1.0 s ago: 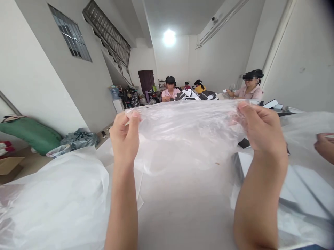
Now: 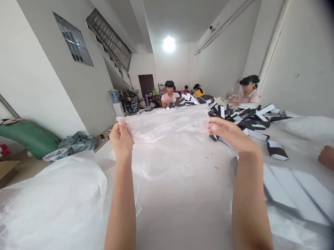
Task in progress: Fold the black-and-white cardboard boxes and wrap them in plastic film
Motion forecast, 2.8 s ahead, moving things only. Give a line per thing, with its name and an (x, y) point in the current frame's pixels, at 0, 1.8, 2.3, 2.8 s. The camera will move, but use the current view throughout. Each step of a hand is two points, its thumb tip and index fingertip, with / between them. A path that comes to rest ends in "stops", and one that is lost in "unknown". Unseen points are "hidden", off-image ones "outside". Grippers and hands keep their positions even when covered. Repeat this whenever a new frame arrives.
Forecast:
translucent plastic bag: (166, 132) (165, 144) (191, 145) (194, 162)
left hand: (123, 121)/(129, 128) (150, 101)/(147, 110) (160, 129)/(159, 135) (165, 134)/(165, 136)
right hand: (211, 123)/(205, 122) (191, 125)/(191, 131) unknown

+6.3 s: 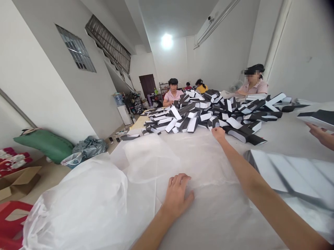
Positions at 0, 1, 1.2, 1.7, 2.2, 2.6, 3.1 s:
black-and-white cardboard box with rounded panel: hidden (185, 175) (186, 182) (185, 183) (185, 186) stops
left hand: (189, 191)/(192, 181) (181, 175)/(179, 178) (179, 177)/(181, 177) (179, 178)/(181, 178) unknown

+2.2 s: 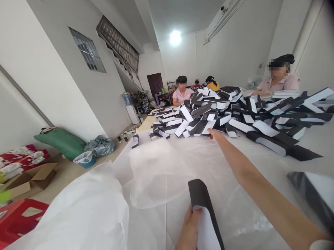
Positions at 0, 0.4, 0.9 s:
black-and-white cardboard box with rounded panel: (207, 220) (208, 226) (209, 227)
black-and-white cardboard box with straight panel: (208, 127) (214, 130) (204, 129)
right hand: (206, 130)/(207, 133) (219, 132)/(220, 135) (212, 133)/(207, 140)

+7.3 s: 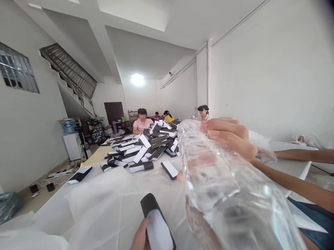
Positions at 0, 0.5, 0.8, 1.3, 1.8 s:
black-and-white cardboard box with rounded panel: hidden hidden hidden (160, 225) (153, 231)
clear plastic water bottle: (224, 191) (217, 202) (214, 205) (204, 167) (187, 177)

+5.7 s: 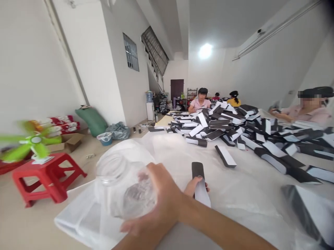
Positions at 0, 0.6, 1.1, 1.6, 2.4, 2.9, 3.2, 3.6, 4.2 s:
black-and-white cardboard box with rounded panel: hidden (202, 190) (203, 187) (195, 182) (215, 159) (211, 160) (208, 154) (204, 152) (198, 148)
black-and-white cardboard box with straight panel: (225, 156) (225, 156) (226, 149) (227, 145) (239, 156) (219, 158) (215, 149) (219, 139) (203, 143)

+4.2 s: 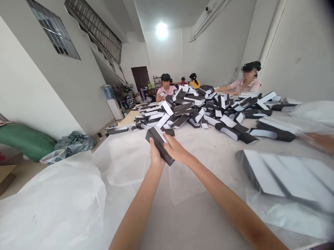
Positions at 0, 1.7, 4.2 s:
translucent plastic bag: (189, 174) (206, 169) (207, 171)
black-and-white cardboard box with rounded panel: (159, 147) (292, 168) hidden
black-and-white cardboard box with straight panel: (163, 139) (267, 171) hidden
left hand: (152, 138)/(162, 136) (197, 173)/(197, 179) (200, 181)/(193, 163)
right hand: (165, 143)/(163, 134) (303, 213)/(285, 176) unknown

